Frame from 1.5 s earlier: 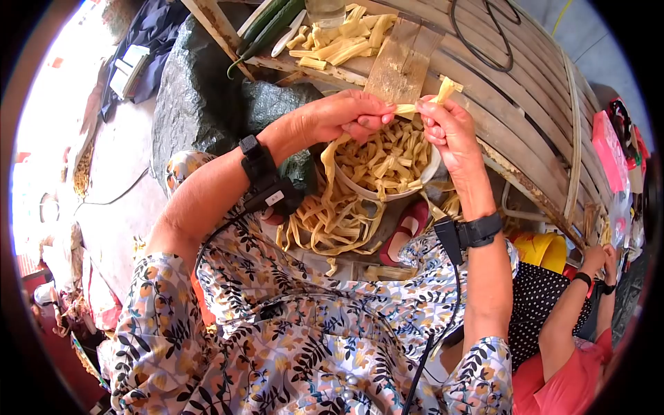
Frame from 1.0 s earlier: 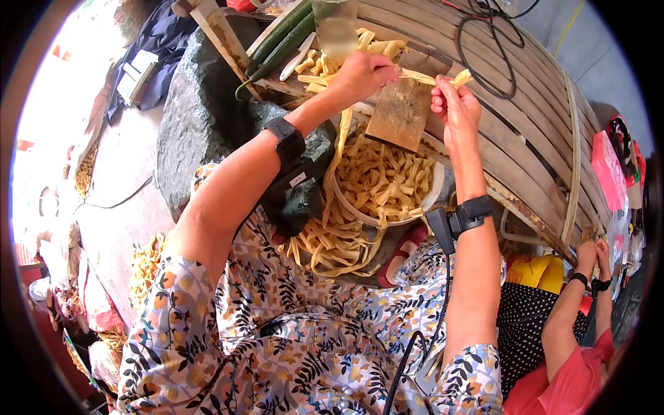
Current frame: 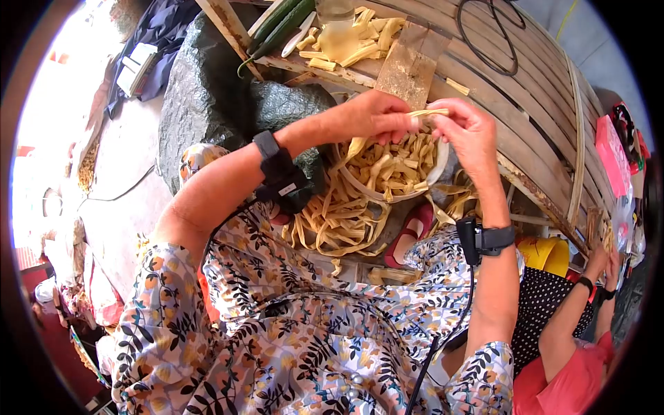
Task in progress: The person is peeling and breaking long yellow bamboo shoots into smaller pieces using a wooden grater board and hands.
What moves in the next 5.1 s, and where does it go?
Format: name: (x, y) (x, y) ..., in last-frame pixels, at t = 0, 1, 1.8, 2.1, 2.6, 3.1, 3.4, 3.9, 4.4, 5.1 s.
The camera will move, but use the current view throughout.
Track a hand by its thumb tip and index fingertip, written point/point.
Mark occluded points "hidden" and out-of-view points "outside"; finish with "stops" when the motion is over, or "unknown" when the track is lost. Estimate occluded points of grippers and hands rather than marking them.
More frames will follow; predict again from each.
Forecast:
long yellow strip: (417, 114) (403, 128) (412, 119) (413, 122) (416, 123) (411, 100) (416, 48) (414, 42) (403, 77) (416, 123)
left hand: (416, 125)/(410, 133) (412, 127)/(417, 151) (417, 131)/(404, 132) (416, 111)/(416, 127) (404, 121)/(401, 142) (394, 99)/(391, 113) (398, 44)/(395, 54) (395, 39)/(392, 46) (397, 81)/(400, 85) (405, 126)/(409, 118)
right hand: (435, 117)/(431, 107) (417, 121)/(406, 107) (411, 127)/(411, 123) (439, 113)/(438, 109) (418, 125)/(413, 119) (444, 91)/(437, 98) (453, 51)/(446, 61) (447, 43)/(441, 54) (434, 110)/(441, 123) (427, 112)/(426, 111)

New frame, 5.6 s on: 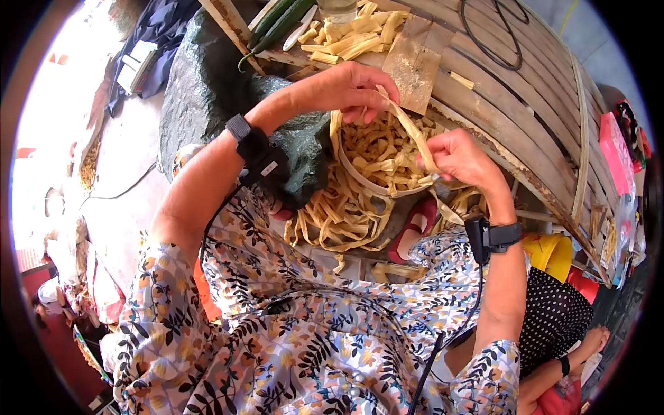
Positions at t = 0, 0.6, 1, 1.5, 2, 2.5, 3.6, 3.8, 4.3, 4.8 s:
long yellow strip: (407, 124) (418, 127) (427, 108) (413, 120) (422, 112) (424, 113) (416, 41) (420, 36) (399, 40) (422, 105)
left hand: (387, 106)/(390, 110) (421, 132)/(424, 160) (412, 95)/(417, 107) (412, 106)/(410, 123) (406, 110)/(405, 131) (402, 115)/(400, 131) (397, 40)/(394, 47) (401, 33)/(399, 41) (388, 43)/(393, 54) (405, 106)/(406, 104)
right hand: (423, 163)/(420, 167) (409, 134)/(405, 115) (421, 117)/(426, 107) (423, 118)/(424, 112) (441, 109)/(428, 103) (416, 116)/(411, 112) (445, 46)/(443, 55) (452, 40)/(449, 48) (450, 61)/(442, 72) (452, 104)/(448, 94)

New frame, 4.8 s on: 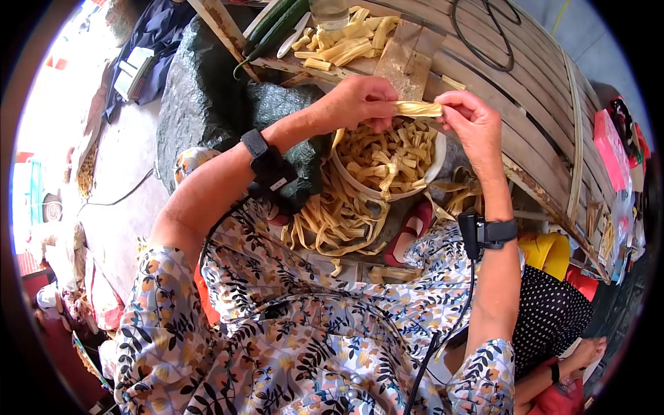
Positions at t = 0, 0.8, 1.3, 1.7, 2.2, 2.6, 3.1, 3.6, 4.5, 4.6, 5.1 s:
long yellow strip: (413, 109) (396, 129) (406, 118) (414, 111) (406, 110) (414, 104) (412, 105) (408, 104) (417, 41) (417, 42) (396, 65)
left hand: (396, 110)/(397, 108) (400, 107)/(404, 126) (409, 118)/(411, 136) (406, 107)/(414, 115) (412, 115)/(404, 105) (411, 97)/(415, 102) (403, 110)/(402, 122) (398, 103)/(399, 120) (406, 39)/(401, 46) (405, 41)/(401, 46) (394, 70)/(394, 68)
right hand: (443, 107)/(438, 98) (443, 125)/(402, 146) (419, 102)/(400, 98) (406, 111)/(409, 93) (402, 119)/(401, 117) (456, 92)/(452, 87) (446, 92)/(439, 89) (426, 99)/(423, 96) (448, 40)/(438, 43) (446, 40)/(437, 45) (428, 93)/(435, 98)

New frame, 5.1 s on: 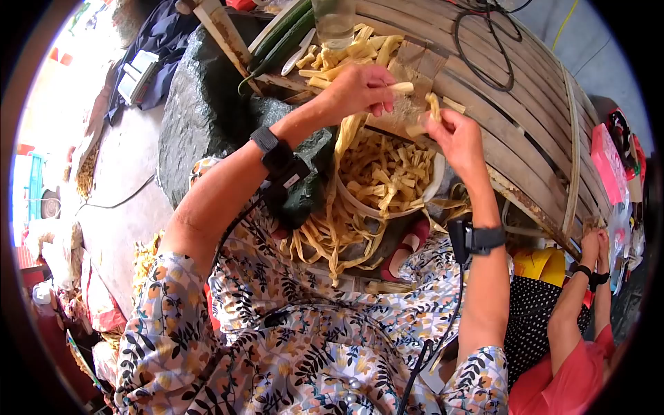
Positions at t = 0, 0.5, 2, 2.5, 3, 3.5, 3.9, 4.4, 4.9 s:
long yellow strip: (398, 89) (407, 135) (410, 136) (405, 137) (413, 135) (406, 135) (411, 131) (412, 74) (410, 70)
left hand: (397, 94)/(396, 92) (391, 142)/(391, 147) (407, 124)/(402, 132) (407, 126)/(402, 125) (401, 135)/(405, 150) (392, 134)/(392, 150) (394, 133)/(393, 149) (392, 71)/(389, 82) (391, 69)/(388, 74)
right hand: (428, 117)/(434, 121) (431, 136)/(430, 130) (403, 137)/(407, 135) (418, 135)/(417, 130) (422, 132)/(416, 126) (429, 129)/(424, 129) (448, 118)/(439, 118) (460, 79)/(453, 81) (450, 77)/(444, 82)

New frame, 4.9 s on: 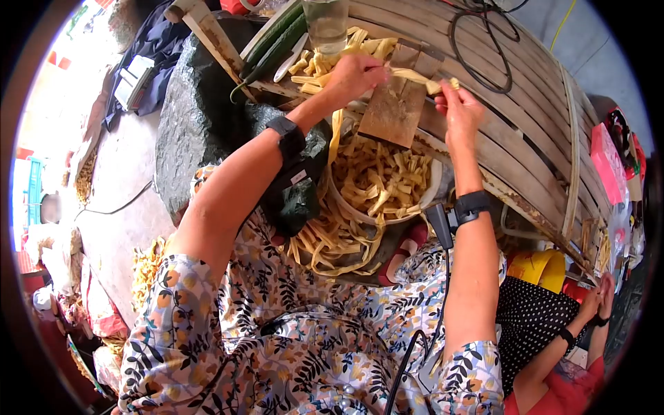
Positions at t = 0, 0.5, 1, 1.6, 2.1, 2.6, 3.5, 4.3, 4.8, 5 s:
long yellow strip: (405, 75) (394, 112) (407, 146) (392, 167) (400, 166) (415, 143) (410, 143) (399, 135) (408, 76) (406, 72)
left hand: (385, 75)/(382, 79) (385, 118)/(386, 113) (388, 148)/(389, 139) (380, 154)/(386, 155) (397, 160)/(396, 180) (401, 133)/(407, 140) (400, 147)/(403, 159) (387, 134)/(383, 151) (391, 74)/(383, 85) (389, 69)/(384, 79)
right hand: (446, 81)/(440, 87) (431, 128)/(439, 119) (421, 133)/(422, 129) (414, 192)/(412, 192) (397, 175)/(385, 152) (405, 147)/(415, 127) (448, 128)/(443, 119) (426, 126)/(419, 126) (443, 79)/(439, 77) (440, 78)/(438, 74)

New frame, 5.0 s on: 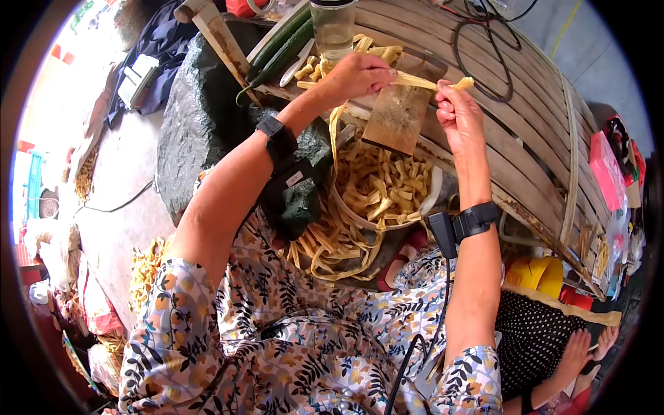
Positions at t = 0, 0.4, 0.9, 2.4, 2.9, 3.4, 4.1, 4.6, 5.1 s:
long yellow strip: (411, 80) (406, 77) (405, 125) (412, 150) (401, 147) (423, 141) (346, 188) (344, 175) (402, 138)
left hand: (394, 76)/(389, 86) (388, 73)/(382, 81) (395, 127)/(391, 130) (405, 148)/(411, 157) (405, 151)/(398, 138) (416, 142)/(420, 150) (405, 157)/(402, 174) (389, 155)/(390, 170) (399, 152)/(403, 147)
right hand: (444, 86)/(442, 82) (433, 86)/(432, 84) (439, 139)/(438, 136) (411, 153)/(417, 137) (401, 156)/(398, 151) (459, 125)/(453, 120) (408, 150)/(405, 146) (418, 140)/(412, 144) (435, 115)/(426, 123)

